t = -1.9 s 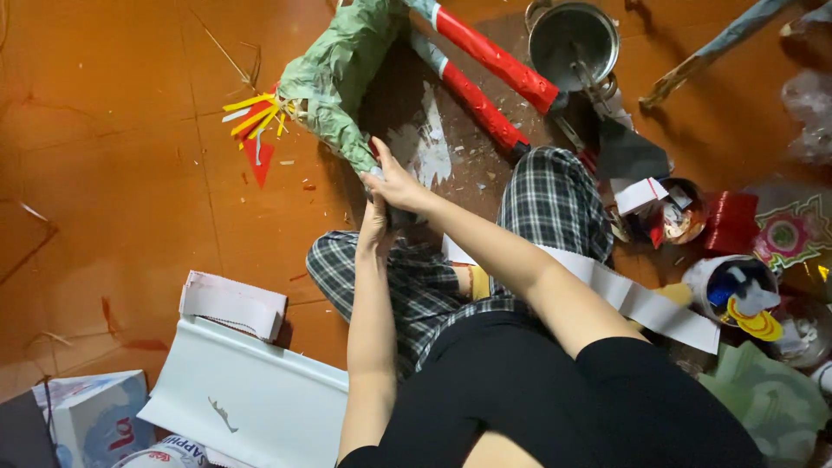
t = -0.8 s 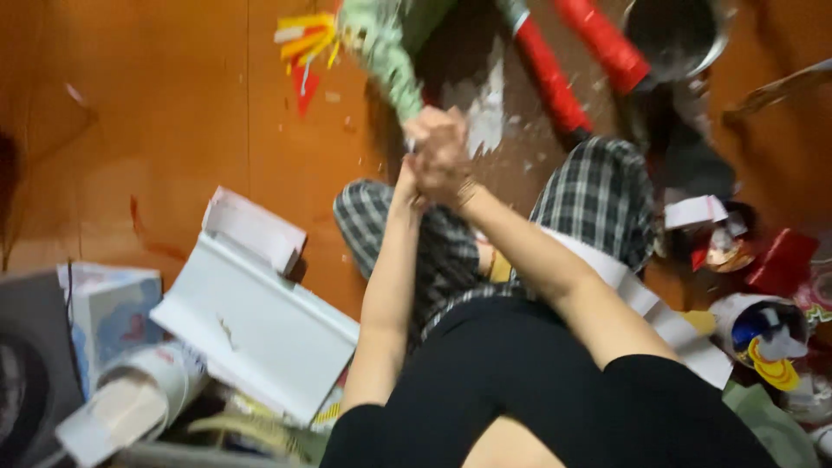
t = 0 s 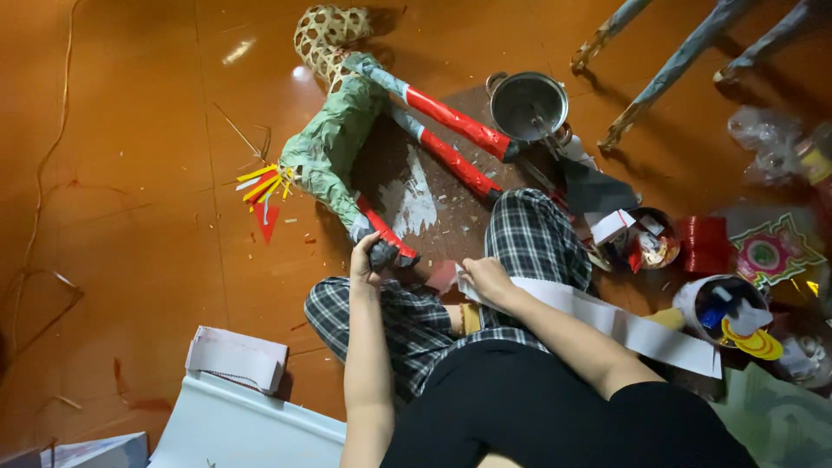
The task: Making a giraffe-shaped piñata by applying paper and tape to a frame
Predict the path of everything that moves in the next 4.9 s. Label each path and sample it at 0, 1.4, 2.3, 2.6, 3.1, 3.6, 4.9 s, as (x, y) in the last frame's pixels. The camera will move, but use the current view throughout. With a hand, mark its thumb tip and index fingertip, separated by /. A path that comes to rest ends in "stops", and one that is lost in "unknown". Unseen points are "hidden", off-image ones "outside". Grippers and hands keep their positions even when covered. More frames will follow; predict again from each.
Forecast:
giraffe-shaped piñata frame with green body and red legs: (341, 127) (343, 121) (355, 106) (341, 127) (332, 188) (332, 196) (332, 197)
red paper strip with white back: (585, 312) (591, 153) (553, 153) (480, 203) (469, 208) (449, 194) (461, 188)
left hand: (379, 233)/(379, 235) (379, 243)/(382, 247) (360, 213)/(386, 216) (342, 240)/(365, 230) (364, 255)/(368, 260) (368, 264)/(376, 269) (394, 240)/(381, 242)
right hand: (462, 277)/(467, 272) (494, 142)/(504, 122) (436, 214)/(405, 184) (376, 245)/(356, 239) (397, 241)/(379, 230) (403, 227)/(412, 228) (411, 226)/(420, 241)

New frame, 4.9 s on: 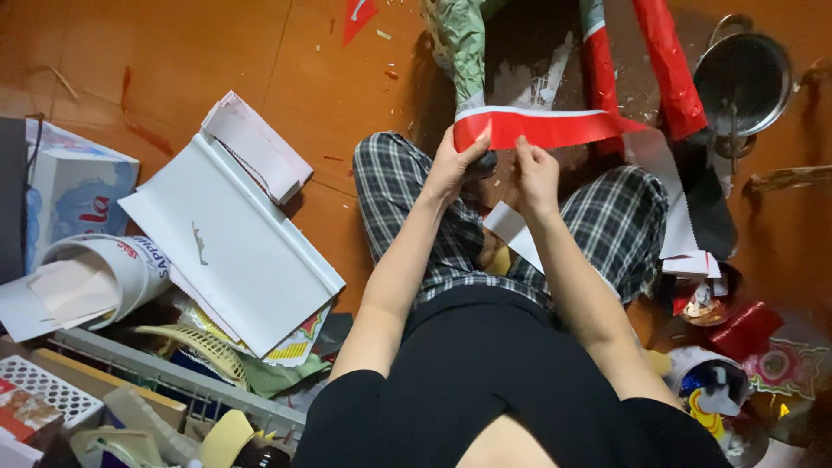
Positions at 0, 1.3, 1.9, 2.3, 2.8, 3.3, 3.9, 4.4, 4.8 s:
giraffe-shaped piñata frame with green body and red legs: (460, 29) (497, 21) (472, 10) (473, 16) (467, 31) (465, 27) (469, 8) (474, 16) (475, 10)
red paper strip with white back: (591, 126) (414, 37) (553, 89) (577, 125) (558, 141) (408, 62) (531, 80) (529, 109) (445, 127)
left hand: (489, 137)/(468, 121) (474, 55)/(471, 39) (495, 134)/(485, 129) (498, 139)/(484, 134) (455, 128)/(479, 126) (430, 69)/(394, 39) (489, 120)/(474, 109) (496, 132)/(478, 118) (458, 127)/(410, 99)
right hand: (519, 137)/(514, 159) (455, 146)/(470, 120) (532, 106)/(534, 106) (564, 139)/(542, 154) (465, 114)/(481, 104) (455, 139)/(481, 94) (526, 91)/(525, 100) (484, 114)/(482, 100) (467, 82)/(452, 111)

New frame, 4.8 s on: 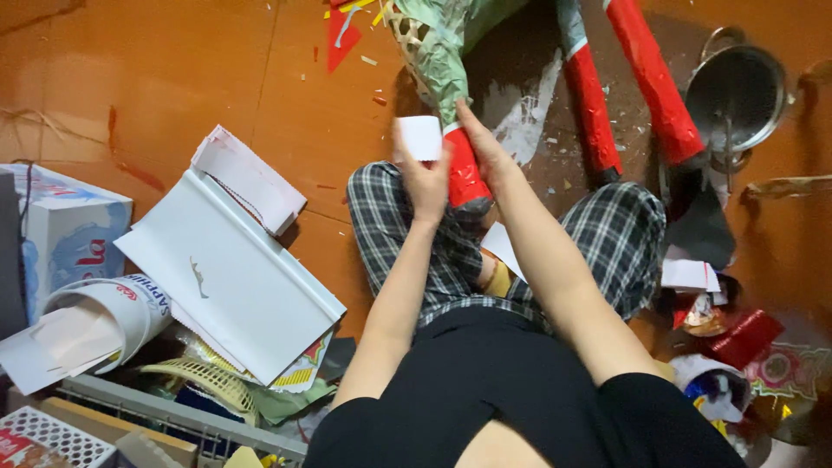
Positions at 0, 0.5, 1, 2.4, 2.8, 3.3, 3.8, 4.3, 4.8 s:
giraffe-shaped piñata frame with green body and red legs: (458, 26) (459, 13) (464, 10) outside outside outside outside outside outside
red paper strip with white back: (435, 143) (466, 105) (487, 106) (466, 173) (443, 153) (441, 144) (436, 137) (455, 118) (464, 115)
thin dark glue brush: (728, 140) (728, 140) (728, 140) (728, 140) (728, 140) (728, 140) (723, 135) (512, 53) (447, 85)
left hand: (449, 143)/(398, 119) (480, 111)/(450, 90) (478, 125)/(435, 102) (497, 85)/(456, 39) (442, 77)/(414, 38) (423, 56)/(388, 28) (398, 33)/(398, 17) (395, 53)/(393, 27) (381, 50)/(396, 25)
right hand: (454, 97)/(442, 126) (479, 112)/(465, 115) (533, 86)/(527, 88) (486, 146)/(480, 128) (709, 137)/(710, 138) (668, 172)/(663, 169) (716, 149)/(707, 142) (542, 111)/(544, 91) (493, 106)/(483, 97)

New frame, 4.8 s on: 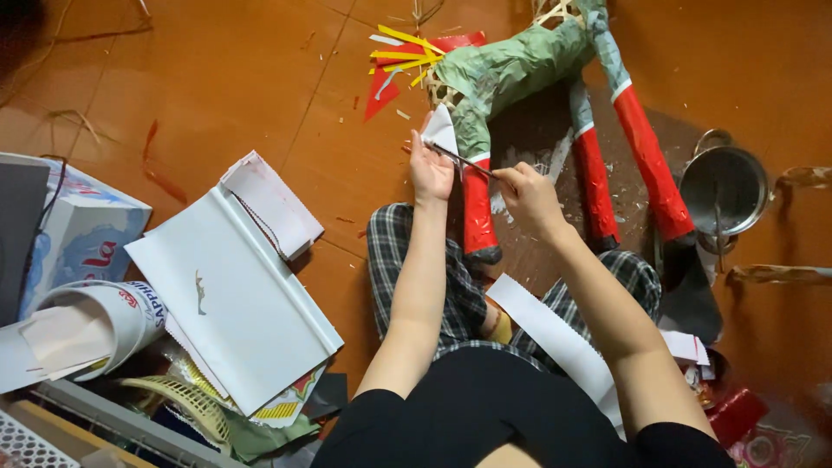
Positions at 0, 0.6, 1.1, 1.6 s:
thin dark glue brush: (465, 161) (484, 173) (562, 149) hidden
left hand: (412, 127)/(427, 111) (422, 126)/(425, 106) (414, 120)/(436, 99) (461, 122)/(467, 99)
right hand: (500, 184)/(493, 176) (510, 195)/(506, 188) (568, 152)/(565, 135) (721, 205)/(718, 202)

